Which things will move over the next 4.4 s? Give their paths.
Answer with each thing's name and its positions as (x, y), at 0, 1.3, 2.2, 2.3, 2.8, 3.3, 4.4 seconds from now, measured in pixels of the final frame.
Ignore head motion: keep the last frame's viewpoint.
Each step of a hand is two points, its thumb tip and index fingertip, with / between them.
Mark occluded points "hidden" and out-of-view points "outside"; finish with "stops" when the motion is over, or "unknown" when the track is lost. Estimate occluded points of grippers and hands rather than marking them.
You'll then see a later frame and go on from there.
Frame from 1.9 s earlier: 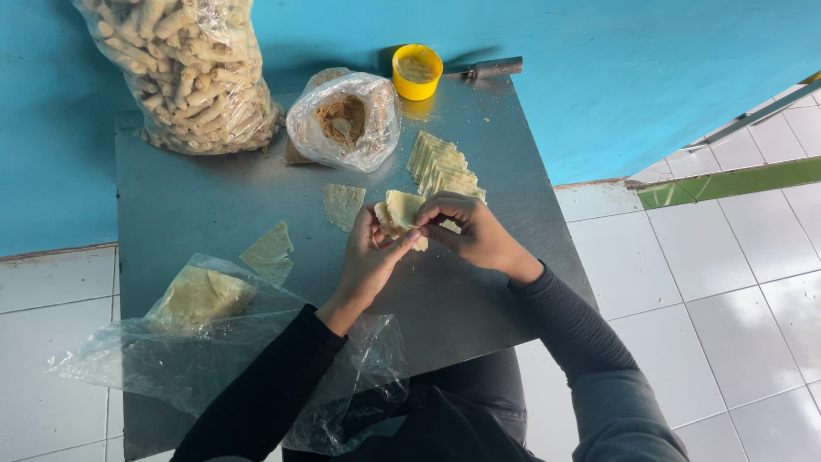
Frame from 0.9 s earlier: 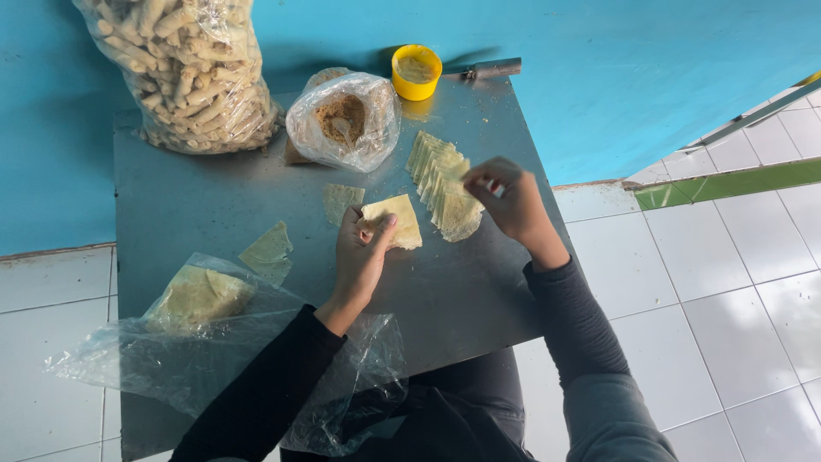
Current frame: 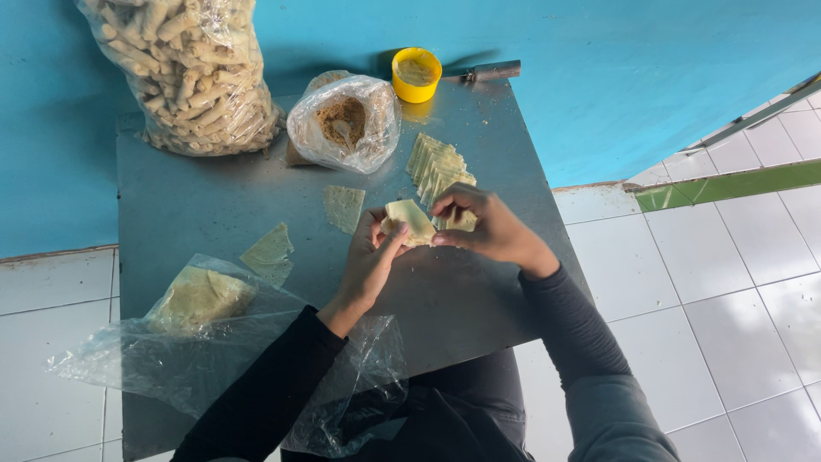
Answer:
right hand: (436, 247)/(436, 219) (425, 224)/(420, 221) (425, 228)/(421, 216) (422, 234)/(423, 218) (412, 238)/(417, 221) (419, 228)/(420, 222) (418, 227)/(420, 217)

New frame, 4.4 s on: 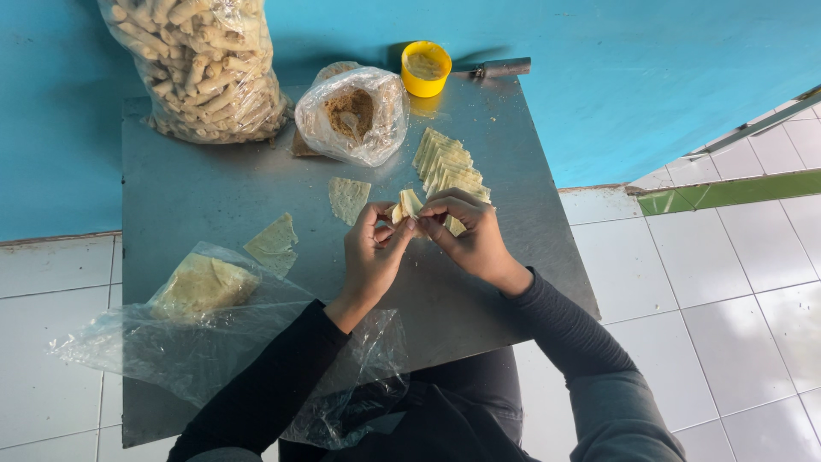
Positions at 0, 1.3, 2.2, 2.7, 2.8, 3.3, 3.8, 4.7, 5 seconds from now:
stack of pale yellow pastry wrappers: (408, 209) (397, 202) (388, 196) (321, 179) (295, 176) (276, 206) (228, 193) (225, 209) (225, 209)
thin square pastry wrapper: hidden (433, 190) (489, 178) (469, 213) (470, 213) (456, 213) (477, 213) stops
torn translucent pastry wrapper: (348, 198) (348, 198) (348, 198) (348, 198) (348, 198) (348, 198) (362, 196) (411, 203) (387, 207)
torn pointed pastry wrapper: (273, 244) (273, 244) (273, 244) (273, 244) (273, 244) (273, 244) (287, 239) (343, 189) (357, 195)
left hand: (412, 222)/(402, 212) (389, 213)/(388, 200) (374, 205)/(374, 195) (326, 163)/(310, 157) (301, 157)/(288, 146) (271, 170)/(255, 175) (304, 219)/(283, 198) (360, 170)/(359, 154) (369, 177)/(371, 158)
right hand: (422, 222)/(424, 212) (453, 189)/(448, 186) (498, 175)/(492, 168) (482, 230)/(472, 224) (479, 232)/(471, 225) (447, 202)/(441, 193) (371, 187)/(377, 173) (416, 163)/(422, 155) (396, 181)/(386, 154)

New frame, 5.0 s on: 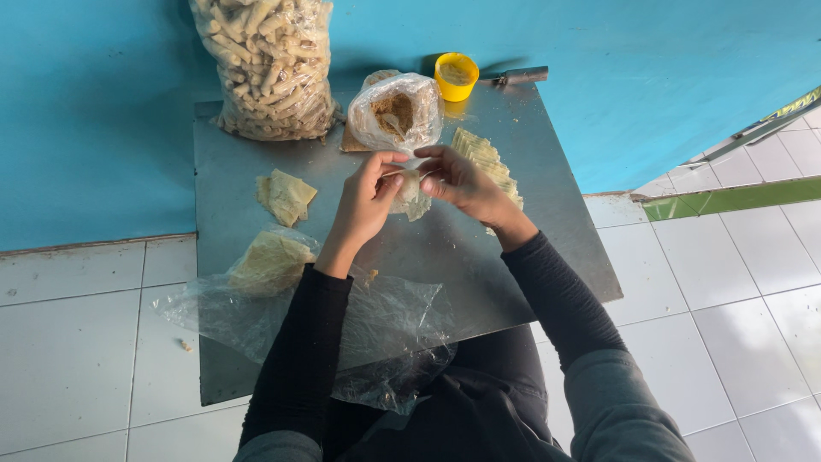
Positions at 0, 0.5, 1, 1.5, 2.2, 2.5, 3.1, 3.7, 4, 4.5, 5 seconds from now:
torn translucent pastry wrapper: (417, 205) (413, 206) (428, 210) (433, 213) (423, 213) (419, 211) (412, 211) (405, 215) stops
torn pointed pastry wrapper: (405, 184) (397, 180) (397, 176) (428, 207) (425, 207) (422, 205) (415, 204) (423, 185) (406, 203) (402, 209) (401, 208)
left hand: (400, 178)/(402, 161) (392, 174)/(388, 151) (395, 169)/(387, 144) (428, 220)/(411, 180) (425, 224)/(404, 183) (414, 208)/(390, 181) (399, 202)/(390, 191) (405, 181)/(404, 170) (386, 197)/(378, 182) stops
right hand: (427, 180)/(416, 157) (416, 190)/(421, 184) (436, 204)/(438, 189) (440, 201)/(441, 194) (425, 202)/(424, 186) (423, 196)/(424, 189) (425, 205)/(427, 184) (432, 184)/(422, 179) (412, 210)/(413, 203) (403, 227)/(421, 222) (402, 224)/(420, 220)

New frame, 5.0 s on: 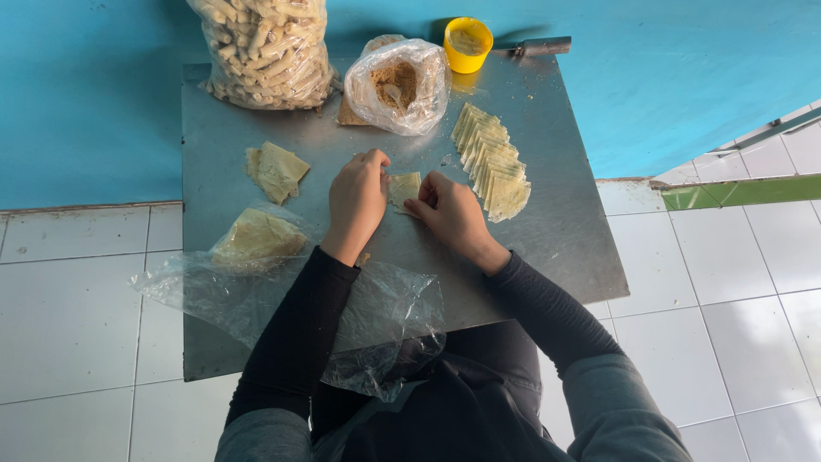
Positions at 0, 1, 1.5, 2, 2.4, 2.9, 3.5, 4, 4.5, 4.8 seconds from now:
torn translucent pastry wrapper: (404, 194) (421, 170) (435, 180) (424, 192) (435, 192) stops
torn pointed pastry wrapper: (403, 190) (420, 165) (432, 174) (422, 190) (434, 190) (440, 195) stops
left hand: (387, 177)/(385, 164) (417, 170)/(414, 165) (416, 167)/(415, 163) (412, 189)/(401, 182) (419, 188)/(406, 182) (425, 191)/(413, 179) stops
right hand: (408, 204)/(427, 200) (423, 186)/(420, 170) (440, 170)/(432, 161) (426, 181)/(435, 163) (473, 84)/(483, 41) (456, 58)/(463, 51) (455, 59)/(467, 47) (490, 160)/(455, 147) (469, 187)/(431, 175) (472, 193)/(428, 179)

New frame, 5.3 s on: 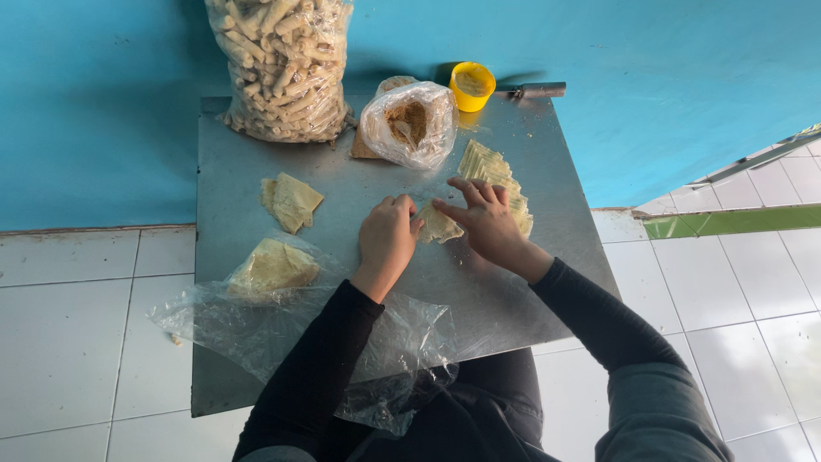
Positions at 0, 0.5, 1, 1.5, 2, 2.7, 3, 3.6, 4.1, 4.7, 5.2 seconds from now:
small clear plastic spoon: (402, 130) (402, 130) (410, 125) (423, 127) (461, 134) (447, 219) (448, 232) (442, 126) (410, 124) stops
left hand: (422, 223)/(411, 210) (424, 225)/(406, 216) (424, 231)/(403, 215) (428, 225)/(419, 217) (423, 222)/(411, 205) (408, 212)/(405, 202) (406, 208)/(404, 201) (421, 214)/(414, 205) (428, 218)/(420, 213) (421, 219)/(418, 216) (421, 218)/(418, 215)
right hand: (473, 219)/(434, 202) (476, 190)/(451, 175) (421, 144)/(416, 134) (450, 103)/(441, 109) (484, 126)/(472, 129) (470, 220)/(463, 215) (462, 248)/(457, 236) (473, 137)/(464, 127) (455, 162)/(456, 152) (447, 219)/(450, 212) (444, 212)/(445, 207)

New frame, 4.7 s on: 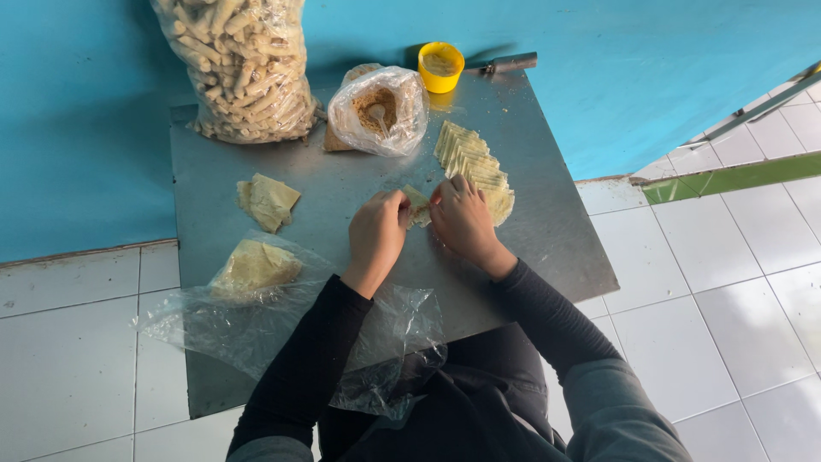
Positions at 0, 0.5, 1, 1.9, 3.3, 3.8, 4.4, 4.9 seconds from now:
torn translucent pastry wrapper: (417, 207) (415, 206) (413, 206) (406, 202) (398, 170) (398, 167) (397, 169) hidden
torn pointed pastry wrapper: (416, 205) (413, 205) (411, 203) (406, 202) (398, 170) (398, 167) (397, 169) hidden
left hand: (407, 208)/(403, 206) (407, 207)/(403, 205) (414, 226)/(402, 212) (395, 201)/(397, 201) (391, 161)/(390, 163) (384, 158)/(374, 157) (368, 139)/(361, 141) (402, 158)/(399, 152)
right hand: (434, 206)/(437, 199) (429, 199)/(429, 194) (420, 215)/(415, 208) (408, 203)/(410, 196) (402, 164)/(407, 158) (402, 158)/(412, 155) (401, 173)/(402, 160) unknown

